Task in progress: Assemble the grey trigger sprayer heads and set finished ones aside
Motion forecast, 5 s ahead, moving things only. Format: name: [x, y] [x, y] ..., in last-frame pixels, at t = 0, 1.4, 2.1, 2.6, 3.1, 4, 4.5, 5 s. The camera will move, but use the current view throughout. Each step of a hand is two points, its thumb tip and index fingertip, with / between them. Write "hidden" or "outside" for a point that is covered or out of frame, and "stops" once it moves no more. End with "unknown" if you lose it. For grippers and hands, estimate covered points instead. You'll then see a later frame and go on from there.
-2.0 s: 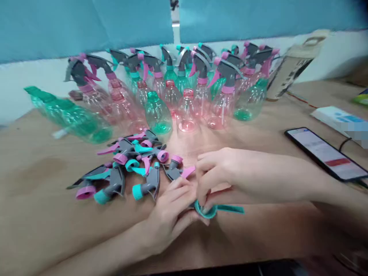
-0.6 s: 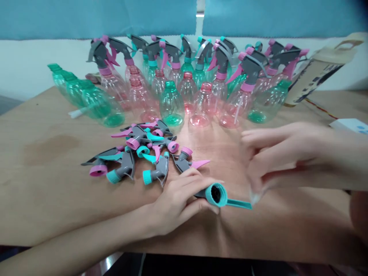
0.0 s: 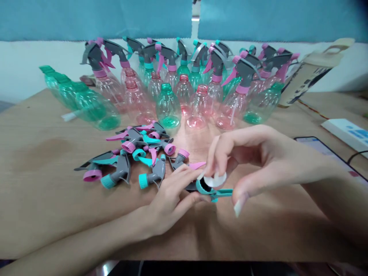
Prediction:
white ring gasket: [215, 179] [208, 187] [206, 187] [207, 187] [207, 187] [208, 185] [207, 187] [209, 188]
left hand: [206, 193]/[212, 179] [207, 196]/[214, 180] [204, 195]/[212, 179] [209, 198]/[212, 188] [209, 199]/[213, 182] [209, 195]/[210, 193] [208, 200]/[209, 195] [211, 198]/[207, 199]
right hand: [232, 207]/[223, 184] [207, 173]/[201, 177] [218, 183]/[214, 182] [221, 181]/[212, 175] [216, 180]/[210, 179] [214, 179]/[219, 178] [214, 180]/[215, 189] unknown

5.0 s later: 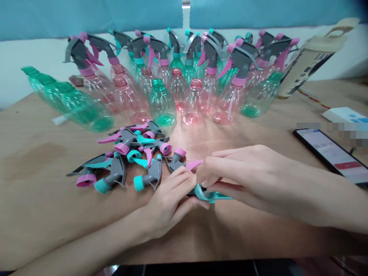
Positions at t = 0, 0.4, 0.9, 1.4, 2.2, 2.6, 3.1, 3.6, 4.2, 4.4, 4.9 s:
grey and teal sprayer head: [202, 194] [205, 191] [203, 202] [235, 202] [282, 148] [286, 145] stops
grey and teal sprayer head: [152, 174] [152, 174] [152, 174] [152, 174] [151, 175] [149, 183] [176, 192] [205, 199] [205, 177] [213, 179] [206, 196]
grey and pink sprayer head: [177, 161] [177, 161] [177, 161] [177, 161] [177, 161] [177, 161] [180, 160] [171, 157] [163, 163] stops
white ring gasket: [206, 190] [208, 189] [210, 204] [251, 209] hidden hidden hidden hidden hidden hidden hidden
white ring gasket: hidden hidden hidden hidden hidden hidden [173, 195] [204, 199] [205, 177] [219, 181] hidden
left hand: [207, 200]/[205, 200] [211, 205]/[211, 196] [212, 214]/[204, 191] [230, 240]/[227, 209] [149, 192]/[146, 174] [146, 196]/[140, 177] [176, 202]/[180, 185] [214, 214]/[214, 195] [212, 192]/[209, 171] [196, 163]/[200, 156] [215, 207]/[222, 173]

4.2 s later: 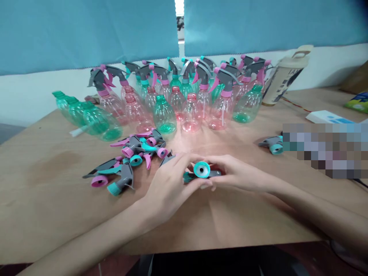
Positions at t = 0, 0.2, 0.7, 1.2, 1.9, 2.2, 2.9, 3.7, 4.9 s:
grey and teal sprayer head: [202, 172] [209, 173] [203, 186] [197, 166] [200, 177] [197, 175] [198, 176] [198, 178] [201, 178]
white ring gasket: [201, 170] [214, 173] hidden hidden [203, 173] [199, 169] [199, 171] [200, 174] [202, 173]
left hand: [208, 182]/[205, 164] [192, 155]/[196, 152] [210, 193]/[216, 166] [202, 172]/[199, 157] [205, 179]/[208, 165] [201, 175]/[202, 161] [201, 176]/[204, 162] [198, 177]/[205, 163] [202, 179]/[207, 164]
right hand: [207, 189]/[191, 172] [210, 177]/[203, 172] [209, 180]/[201, 174] [208, 172]/[205, 155] [204, 181]/[213, 165] [211, 172]/[205, 170] [206, 180]/[201, 173] [203, 188]/[198, 179] [203, 186]/[204, 173]

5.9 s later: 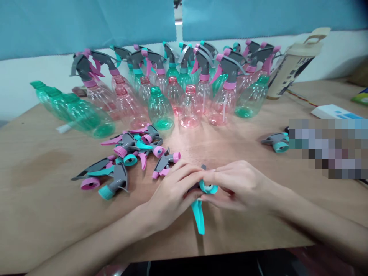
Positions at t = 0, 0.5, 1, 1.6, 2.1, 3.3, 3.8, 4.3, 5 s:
grey and teal sprayer head: [205, 190] [204, 189] [205, 197] [205, 198] [206, 196] [205, 191] [204, 191] [202, 192] [200, 191]
white ring gasket: [208, 186] [209, 185] [219, 190] [236, 199] [217, 179] [210, 185] [209, 186] [207, 185] hidden
left hand: [205, 188]/[212, 181] [208, 194]/[210, 188] [212, 202]/[218, 193] [210, 201]/[217, 187] [213, 200]/[217, 186] [210, 194]/[216, 178] [208, 193]/[214, 177] [207, 195]/[211, 179] [207, 192]/[208, 176]
right hand: [205, 199]/[206, 191] [209, 199]/[200, 187] [220, 193]/[220, 203] [237, 192]/[232, 199] [221, 193]/[227, 186] [216, 178]/[205, 173] [218, 188]/[212, 182] [218, 191]/[209, 181] [215, 188]/[212, 183]

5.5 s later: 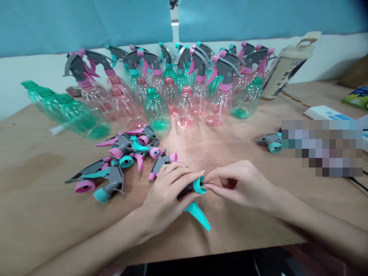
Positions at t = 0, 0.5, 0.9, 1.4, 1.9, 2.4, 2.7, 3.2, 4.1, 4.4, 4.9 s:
grey and teal sprayer head: [193, 190] [196, 197] [197, 202] [196, 196] [200, 195] [215, 203] [237, 205] [276, 169] [284, 157] stops
grey and pink sprayer head: [160, 163] [160, 163] [160, 163] [160, 163] [160, 163] [160, 163] [160, 163] [160, 163] [167, 166] [170, 164] [167, 173]
white ring gasket: hidden [206, 192] [207, 199] [204, 190] [205, 193] [226, 214] [255, 220] hidden hidden hidden hidden
left hand: [201, 191]/[205, 177] [206, 204]/[215, 183] [207, 213]/[216, 200] [207, 203]/[211, 182] [211, 205]/[213, 184] [226, 223]/[234, 203] [258, 233]/[276, 218] [240, 198]/[248, 175] [177, 167]/[179, 161] [176, 167]/[175, 166] [168, 178]/[162, 168]
right hand: [209, 188]/[206, 187] [213, 190]/[206, 191] [217, 195]/[208, 199] [211, 194]/[208, 194] [226, 204]/[218, 195] [236, 254]/[216, 193] [267, 268]/[218, 196] [275, 174]/[269, 158] [212, 175]/[210, 162] [172, 164]/[173, 148] [163, 175]/[171, 174]

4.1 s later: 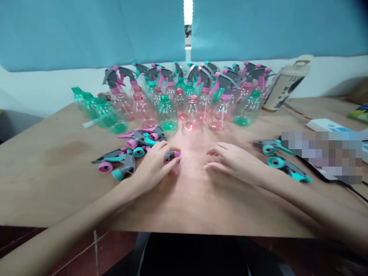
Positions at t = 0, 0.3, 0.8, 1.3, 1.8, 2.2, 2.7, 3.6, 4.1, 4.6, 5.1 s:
grey and pink sprayer head: [171, 158] [174, 158] [171, 162] [172, 164] [182, 162] [182, 164] [183, 164] [179, 166] [182, 170] stops
white ring gasket: hidden hidden [167, 158] [168, 160] [181, 156] [182, 158] [182, 158] [182, 156] [179, 148] [178, 154] [180, 154]
left hand: [180, 157]/[182, 154] [179, 159]/[178, 159] [171, 164]/[167, 154] [171, 165]/[170, 154] [179, 161]/[181, 149] [180, 163]/[184, 151] [180, 163]/[182, 157] [179, 163]/[181, 154] [181, 169]/[182, 159] stops
right hand: [208, 166]/[208, 157] [176, 153]/[178, 143] [167, 155]/[174, 157] [176, 183]/[174, 171] [179, 160]/[194, 163] [180, 156]/[188, 154] [182, 158]/[191, 159] [187, 153]/[192, 159] [186, 144]/[187, 152] [187, 152]/[188, 158] [188, 150]/[185, 156]

